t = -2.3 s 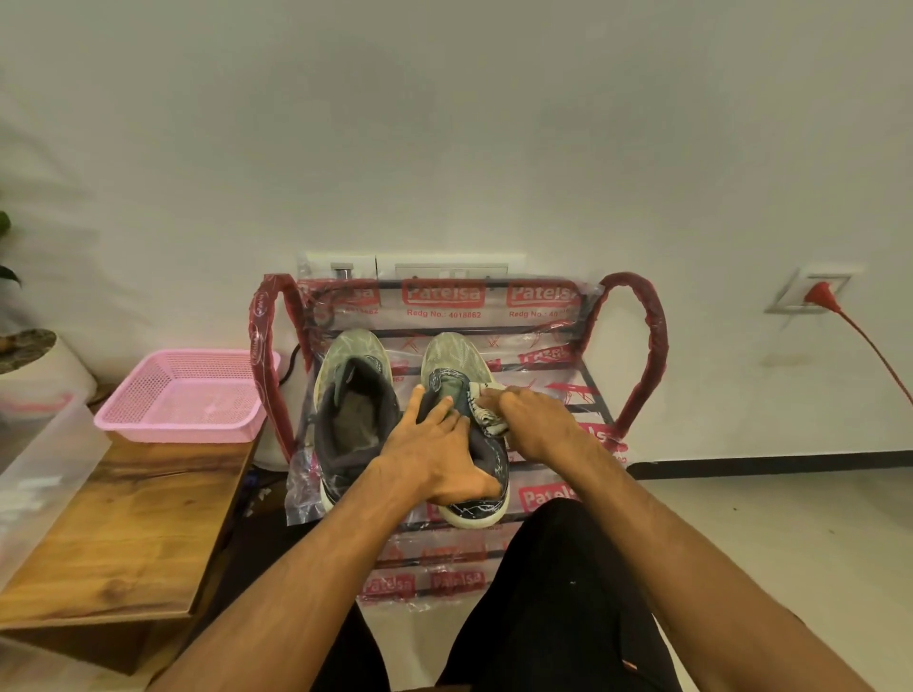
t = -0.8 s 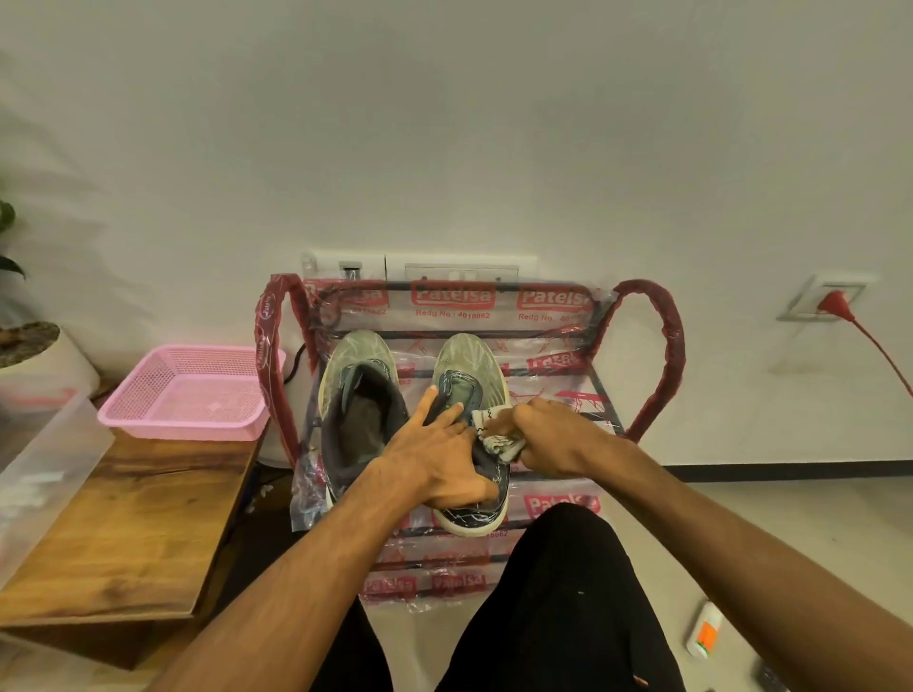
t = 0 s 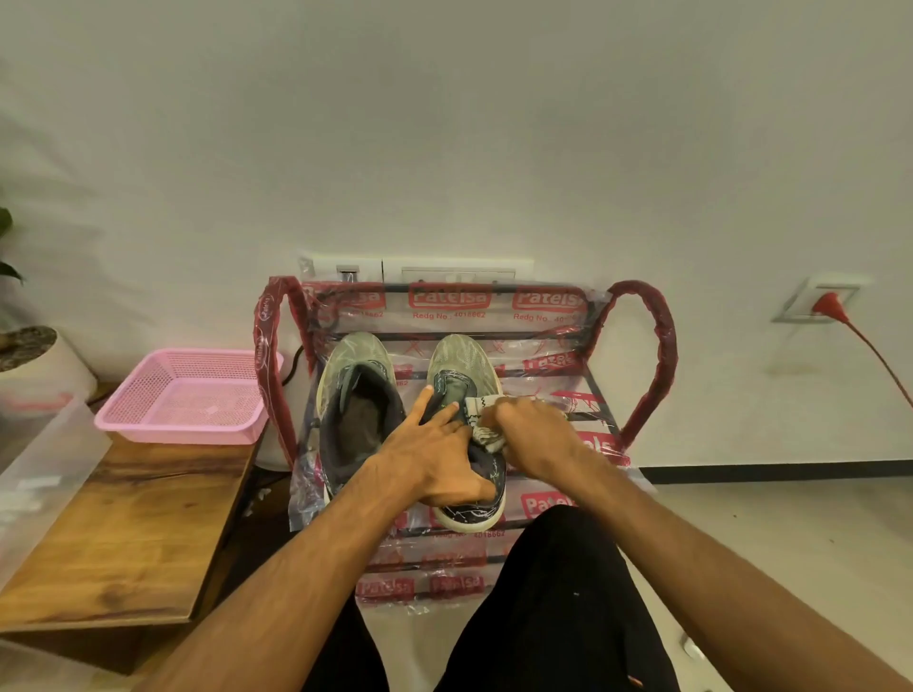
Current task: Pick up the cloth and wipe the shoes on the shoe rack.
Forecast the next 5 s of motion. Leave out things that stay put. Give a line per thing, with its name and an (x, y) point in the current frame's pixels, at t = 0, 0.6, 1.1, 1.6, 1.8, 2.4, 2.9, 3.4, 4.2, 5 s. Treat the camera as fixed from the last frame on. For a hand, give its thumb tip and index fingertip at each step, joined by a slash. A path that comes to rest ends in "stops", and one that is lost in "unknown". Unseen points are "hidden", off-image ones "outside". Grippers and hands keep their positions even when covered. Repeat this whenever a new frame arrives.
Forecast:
white checked cloth: (485, 422) (481, 408) (504, 378) (490, 396) (495, 399) (507, 394) (513, 389) (516, 395) (511, 402) (503, 383)
left hand: (491, 479)/(473, 437) (495, 479)/(469, 448) (518, 460)/(471, 376) (509, 445)/(470, 437) (446, 426)/(470, 399) (460, 436)/(473, 400) (478, 418)/(491, 388) (472, 400)/(491, 385) (476, 421)/(485, 398) (529, 453)/(492, 405)
right hand: (500, 430)/(488, 410) (497, 421)/(483, 398) (523, 393)/(504, 387) (513, 409)/(484, 390) (517, 414)/(485, 397) (520, 411)/(498, 408) (520, 403)/(504, 409) (526, 412)/(509, 417) (522, 419)/(511, 425) (516, 401)/(493, 388)

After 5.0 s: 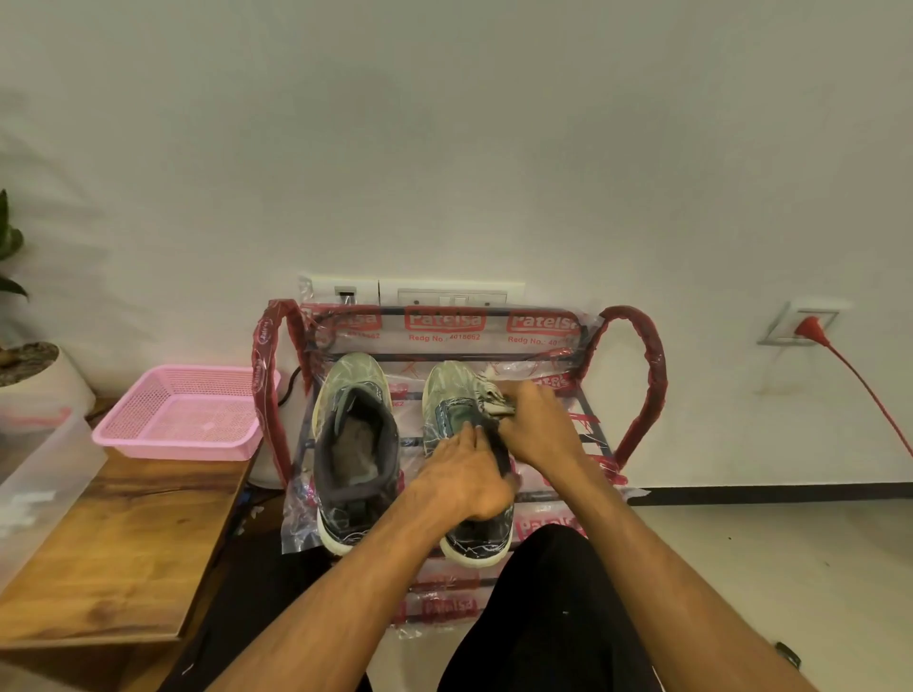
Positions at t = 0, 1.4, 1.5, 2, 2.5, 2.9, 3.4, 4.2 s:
white checked cloth: (494, 401) (452, 428) (449, 426) (457, 425) (449, 427) (469, 393) (467, 393) (485, 373)
left hand: (518, 471)/(483, 423) (503, 498)/(491, 455) (501, 496)/(488, 454) (501, 489)/(490, 443) (498, 493)/(488, 463) (497, 492)/(486, 450) (493, 488)/(481, 438) (495, 486)/(476, 438)
right hand: (507, 419)/(484, 406) (490, 431)/(455, 426) (470, 428)/(453, 418) (498, 418)/(461, 420) (484, 429)/(450, 426) (477, 412)/(460, 397) (485, 418)/(452, 394) (490, 393)/(468, 372)

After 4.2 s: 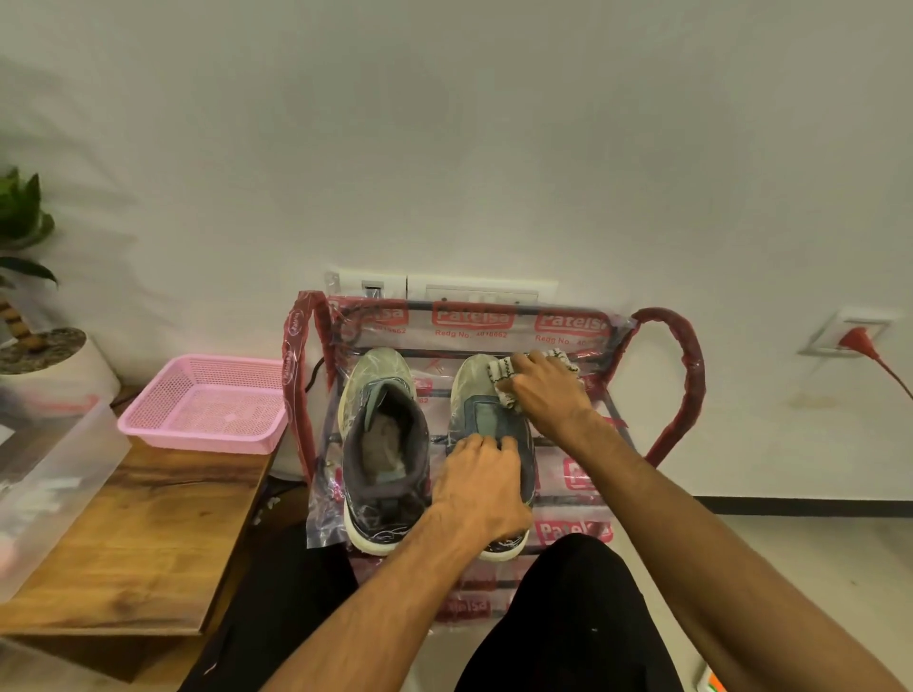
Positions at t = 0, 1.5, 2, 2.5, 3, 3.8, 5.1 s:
white checked cloth: (514, 375) (496, 381) (499, 395) (538, 385) (496, 376) (494, 391) (499, 378)
left hand: (525, 496)/(505, 444) (489, 448)/(513, 409) (488, 443)/(520, 407) (475, 443)/(508, 407) (492, 439)/(512, 415) (499, 437)/(517, 422) (481, 418)/(492, 383)
right hand: (518, 397)/(496, 374) (522, 410)/(493, 375) (522, 414)/(491, 395) (555, 392)/(527, 390) (524, 396)/(492, 364) (521, 408)/(495, 366) (523, 406)/(492, 385)

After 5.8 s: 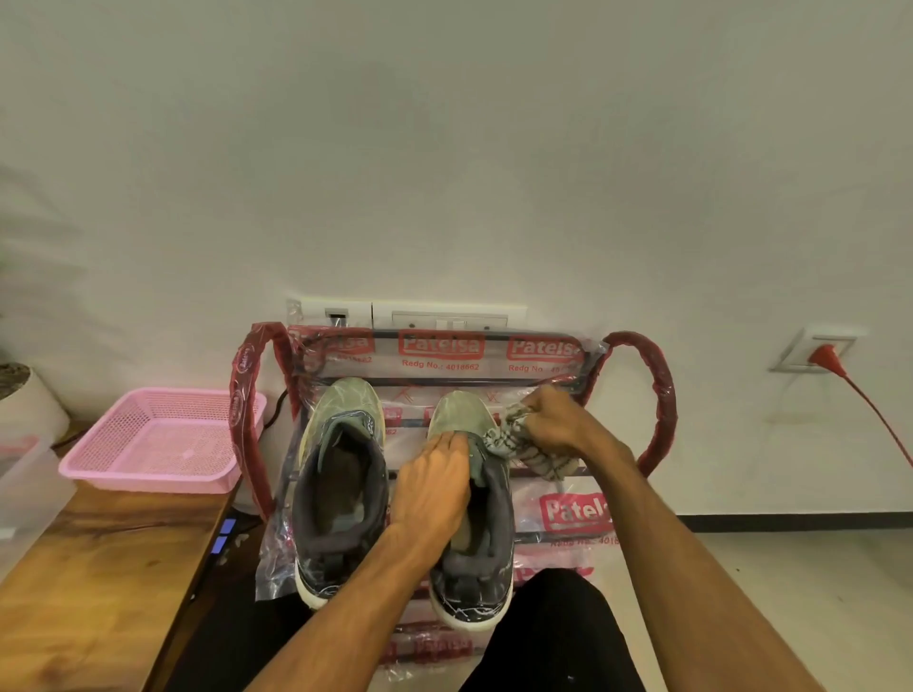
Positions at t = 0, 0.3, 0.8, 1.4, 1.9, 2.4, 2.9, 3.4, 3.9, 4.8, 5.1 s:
white checked cloth: (521, 438) (504, 396) (490, 393) (492, 405) (514, 401) (487, 397) (479, 410) (497, 413) (519, 404) (504, 428) (484, 438)
left hand: (448, 459)/(464, 431) (472, 474)/(482, 433) (455, 484)/(470, 435) (472, 465)/(489, 435) (480, 489)/(504, 458) (464, 466)/(485, 438) (469, 483)/(492, 459) (473, 455)/(496, 426) (454, 465)/(488, 400) (466, 508)/(492, 460) (482, 506)/(505, 485)
right hand: (531, 424)/(527, 439) (523, 411)/(502, 408) (501, 409)/(490, 383) (512, 422)/(484, 400) (532, 415)/(510, 393) (508, 419)/(475, 396) (486, 425)/(466, 409) (514, 438)/(498, 412) (542, 425)/(514, 414) (527, 452)/(502, 452) (507, 459)/(480, 442)

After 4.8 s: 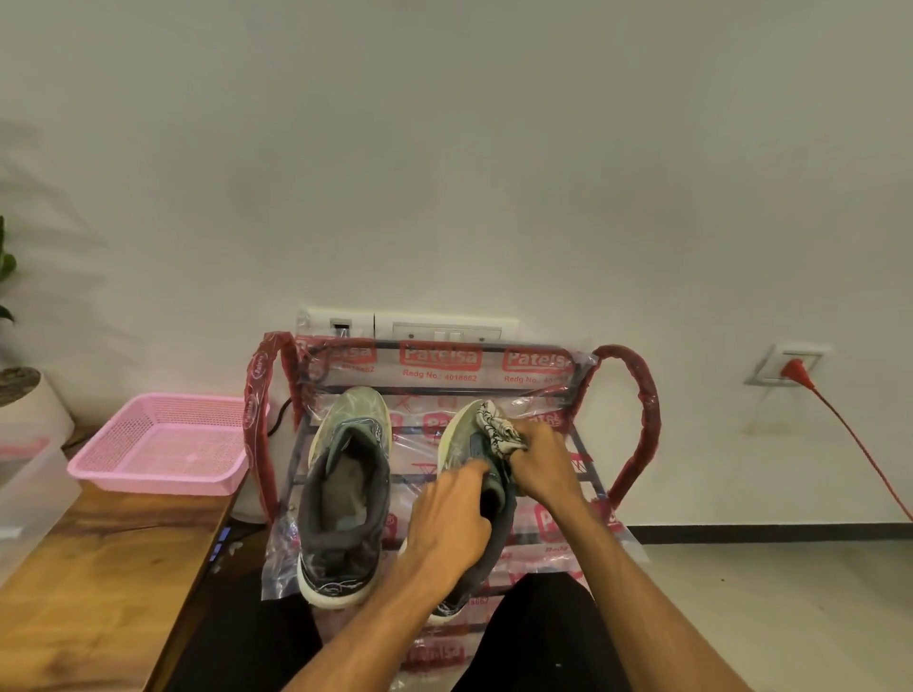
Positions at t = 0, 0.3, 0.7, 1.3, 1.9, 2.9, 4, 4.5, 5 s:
grey sneaker with white sole: (462, 508) (465, 511) (473, 513) (474, 516) (468, 517) (462, 498) (458, 508) (465, 495) (465, 484)
white checked cloth: (498, 431) (479, 440) (500, 438) (497, 450) (489, 450) (499, 424) (483, 439) (512, 420) (503, 427)
left hand: (463, 503)/(487, 459) (478, 500)/(499, 482) (484, 495)/(500, 476) (490, 504)/(503, 487) (477, 497)/(492, 485) (483, 498)/(520, 466) (478, 498)/(514, 461) (461, 485)/(463, 447) (492, 480)/(492, 456)
right hand: (519, 453)/(496, 453) (501, 460)/(475, 444) (514, 457)/(497, 438) (509, 457)/(493, 448) (507, 472)/(476, 458) (521, 447)/(488, 413) (492, 459)/(482, 444) (538, 442)/(503, 411) (521, 445)/(496, 415)

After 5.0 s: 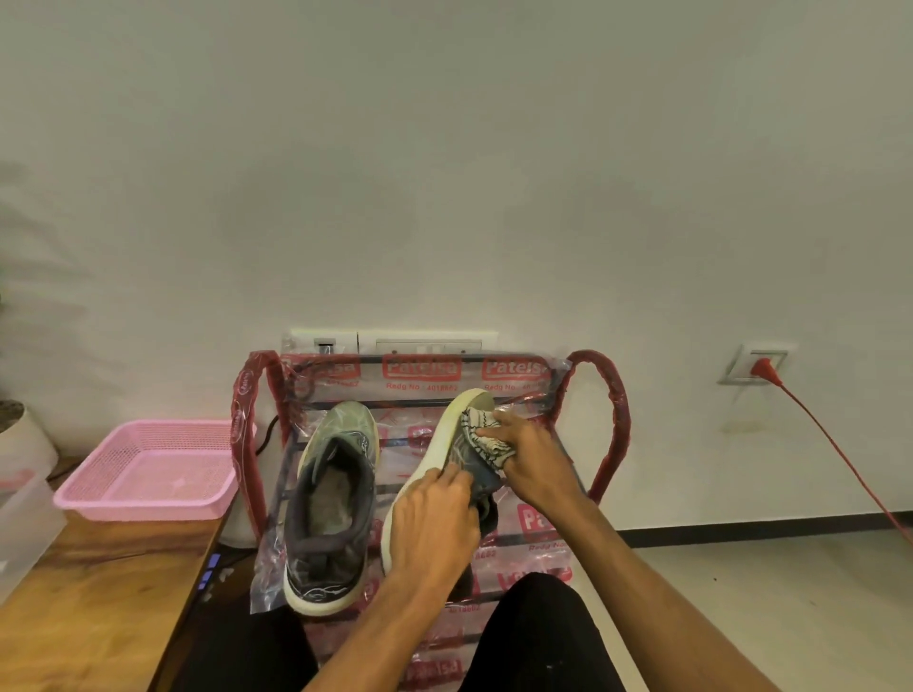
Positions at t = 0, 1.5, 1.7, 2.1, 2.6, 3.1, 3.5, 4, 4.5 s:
white checked cloth: (486, 435) (493, 437) (514, 421) (473, 433) (456, 411) (470, 396) (488, 435) (464, 453) (482, 422)
left hand: (475, 487)/(475, 463) (475, 494)/(479, 468) (473, 488)/(477, 459) (463, 503)/(467, 485) (455, 501)/(459, 477) (456, 533)/(464, 500) (455, 477)/(462, 451) (463, 490)/(466, 470) (455, 490)/(457, 468)
right hand: (504, 452)/(479, 424) (503, 464)/(486, 419) (526, 434)/(509, 404) (482, 455)/(461, 417) (474, 422)/(464, 395) (485, 412)/(467, 400) (499, 427)/(485, 438) (477, 465)/(465, 460) (497, 431)/(482, 424)

